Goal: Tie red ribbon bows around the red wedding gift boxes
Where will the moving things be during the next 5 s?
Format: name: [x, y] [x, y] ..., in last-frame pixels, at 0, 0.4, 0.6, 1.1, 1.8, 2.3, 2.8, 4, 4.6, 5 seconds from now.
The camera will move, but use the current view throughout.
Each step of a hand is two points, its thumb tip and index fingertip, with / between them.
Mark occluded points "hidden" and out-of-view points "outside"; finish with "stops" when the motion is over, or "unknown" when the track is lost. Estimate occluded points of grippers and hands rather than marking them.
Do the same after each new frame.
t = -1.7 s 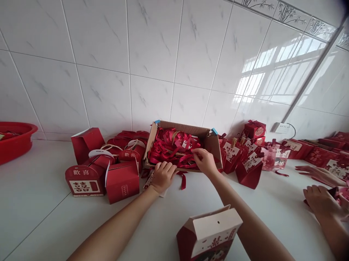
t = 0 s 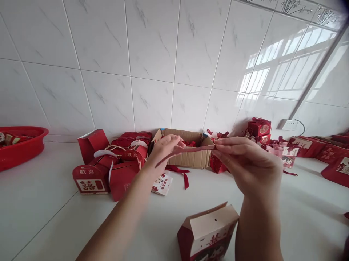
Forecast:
gift box with cartoon couple: [208, 235] [208, 235] [208, 235] [208, 235] [208, 235] [208, 235] [208, 235] [196, 222] [188, 175] [188, 184]
dark red ribbon strap: [183, 151] [183, 164] [172, 169] [188, 178] [166, 207] [178, 187] [174, 215] hidden [188, 169] [186, 162]
left hand: [179, 139]/[183, 143] [186, 166]/[187, 175] [184, 170]/[190, 173] [180, 178]/[194, 175] [183, 183]/[191, 188] [185, 174]/[187, 181] [189, 177]/[186, 190] [197, 193]/[195, 180] [178, 144]/[166, 126] [180, 143]/[178, 148]
right hand: [218, 154]/[220, 152] [197, 181]/[191, 173] [197, 175]/[197, 165] [203, 184]/[198, 195] [194, 194]/[187, 205] [192, 185]/[188, 183] [194, 190]/[186, 204] unknown

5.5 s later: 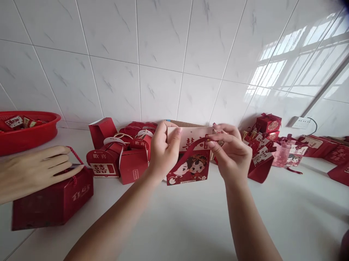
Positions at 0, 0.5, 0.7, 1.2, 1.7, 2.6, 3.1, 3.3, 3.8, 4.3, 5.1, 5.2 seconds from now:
gift box with cartoon couple: [189, 157] [194, 157] [194, 158] [207, 152] [193, 162] [201, 161] [204, 161] [202, 161] [205, 159] [197, 148] [194, 156] [196, 157]
dark red ribbon strap: [190, 149] [190, 150] [193, 149] [201, 142] [169, 134] [184, 149] [189, 159] [193, 159] [206, 170] [206, 168] [203, 154] [202, 149]
left hand: [182, 129]/[178, 133] [189, 136]/[184, 138] [190, 138]/[186, 139] [198, 151]/[186, 131] [165, 120]/[159, 114] [195, 148]/[202, 144] [191, 158]/[206, 153] [191, 164]/[200, 156] [197, 156]/[207, 167] [186, 155]/[203, 164] [190, 148]/[197, 149] [190, 145]/[194, 146]
right hand: [208, 141]/[209, 139] [200, 143]/[199, 142] [203, 142]/[209, 134] [215, 134]/[228, 140] [194, 158]/[207, 155] [199, 161]/[214, 158] [201, 159]/[215, 157] [202, 162]/[219, 160] [205, 161]/[220, 155] [207, 155]/[200, 152] [206, 149]/[203, 150] [205, 147]/[200, 148]

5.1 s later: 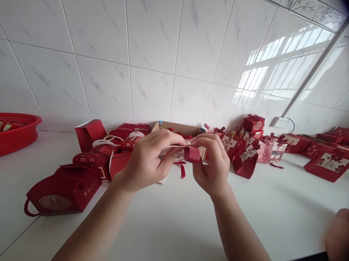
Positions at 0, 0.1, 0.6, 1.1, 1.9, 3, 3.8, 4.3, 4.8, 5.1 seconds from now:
gift box with cartoon couple: [179, 153] [179, 154] [178, 159] [235, 185] [240, 173] stops
dark red ribbon strap: [192, 154] [191, 148] [185, 137] [238, 162] hidden hidden hidden hidden hidden hidden
plain red gift box: [90, 134] [90, 134] [90, 134] [90, 134] hidden [92, 120] [166, 153] [172, 152] [169, 155] [157, 152]
white and red printed card: [162, 179] [162, 179] [162, 179] [162, 179] [162, 179] [183, 173] [189, 179] stops
left hand: [181, 148]/[187, 149] [181, 146]/[184, 146] [181, 144]/[179, 141] [204, 157]/[193, 128] [107, 111]/[111, 95] [85, 104]/[87, 104] [159, 123]/[159, 127] [164, 127]/[165, 125] [168, 127]/[166, 132] [158, 127]/[155, 129]
right hand: [196, 149]/[192, 149] [195, 147]/[190, 148] [191, 155]/[203, 130] [241, 187]/[240, 180] [161, 185]/[162, 168] [190, 176]/[189, 173] [188, 129]/[196, 116] [187, 131]/[195, 120] [184, 131]/[184, 133] [181, 132]/[178, 133]

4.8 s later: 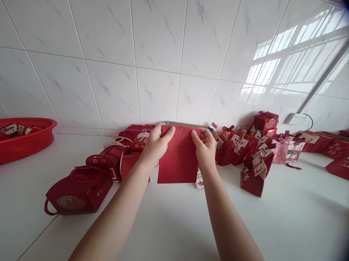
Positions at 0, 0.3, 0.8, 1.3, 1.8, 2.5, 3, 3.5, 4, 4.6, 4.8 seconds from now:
cardboard box of red ribbons: [188, 126] [188, 126] [189, 138] [192, 139] [191, 140] [188, 141] stops
plain red gift box: [178, 155] [165, 153] [171, 180] [171, 189] [168, 190] [169, 188] [172, 196] [170, 195] [173, 189] [179, 172] [178, 162]
dark red ribbon strap: hidden hidden hidden hidden hidden hidden hidden hidden [176, 122] [216, 175] [214, 178]
left hand: [177, 127]/[175, 132] [167, 127]/[164, 130] [183, 153]/[181, 153] [182, 159]/[179, 157] [178, 160]/[177, 159] [178, 161]/[177, 161] [177, 163]/[178, 161] [177, 164]/[177, 163] [178, 161]/[177, 159] [181, 150]/[179, 148] [180, 146]/[175, 147]
right hand: [193, 130]/[193, 133] [191, 132]/[187, 133] [194, 145]/[191, 140] [197, 150]/[193, 149] [201, 155]/[197, 153] [170, 132]/[166, 131] [170, 132]/[167, 133] [168, 137]/[166, 135] [184, 118]/[185, 118] [218, 160]/[218, 158] [213, 165]/[213, 163]

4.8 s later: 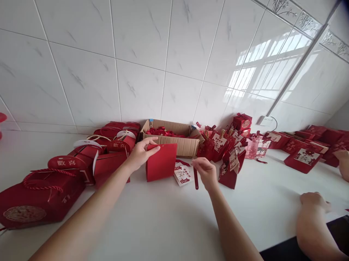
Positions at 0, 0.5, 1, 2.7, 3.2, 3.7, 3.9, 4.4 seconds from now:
plain red gift box: [161, 162] [131, 151] [161, 177] [169, 184] [166, 189] stops
dark red ribbon strap: [196, 176] hidden hidden hidden [209, 189] stops
white and red printed card: [182, 174] [182, 174] [182, 174] [187, 163] [172, 181] [172, 177] stops
left hand: [162, 145]/[158, 147] [125, 124]/[118, 126] [167, 157]/[161, 155] [168, 165]/[164, 166] [162, 161]/[164, 168] [167, 167]/[163, 156] [166, 167]/[167, 159] [166, 166]/[167, 162]
right hand: [195, 163]/[195, 162] [198, 170]/[194, 169] [200, 171]/[198, 168] [189, 180]/[198, 155] [201, 196]/[182, 160] [181, 168]/[179, 166] stops

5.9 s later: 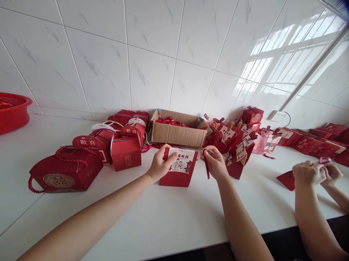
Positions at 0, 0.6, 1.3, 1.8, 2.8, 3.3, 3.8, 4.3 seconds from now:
plain red gift box: [177, 169] [177, 162] [175, 160] [174, 160] [181, 163] [181, 168] [179, 180] [174, 175]
white and red printed card: [181, 161] [188, 159] [190, 157] [190, 157] [188, 162] [185, 164] [181, 173] [176, 167]
left hand: [178, 153]/[172, 156] [184, 162]/[188, 159] [184, 162]/[190, 161] [184, 162]/[189, 162] [188, 160]/[190, 160] [191, 163]/[182, 161] [193, 164]/[180, 164] [185, 157]/[176, 157]
right hand: [205, 151]/[205, 151] [201, 159]/[199, 159] [201, 162]/[198, 161] [200, 163]/[195, 162] [198, 159]/[200, 159] [192, 159]/[192, 161] [191, 163]/[199, 173] [191, 161]/[189, 162]

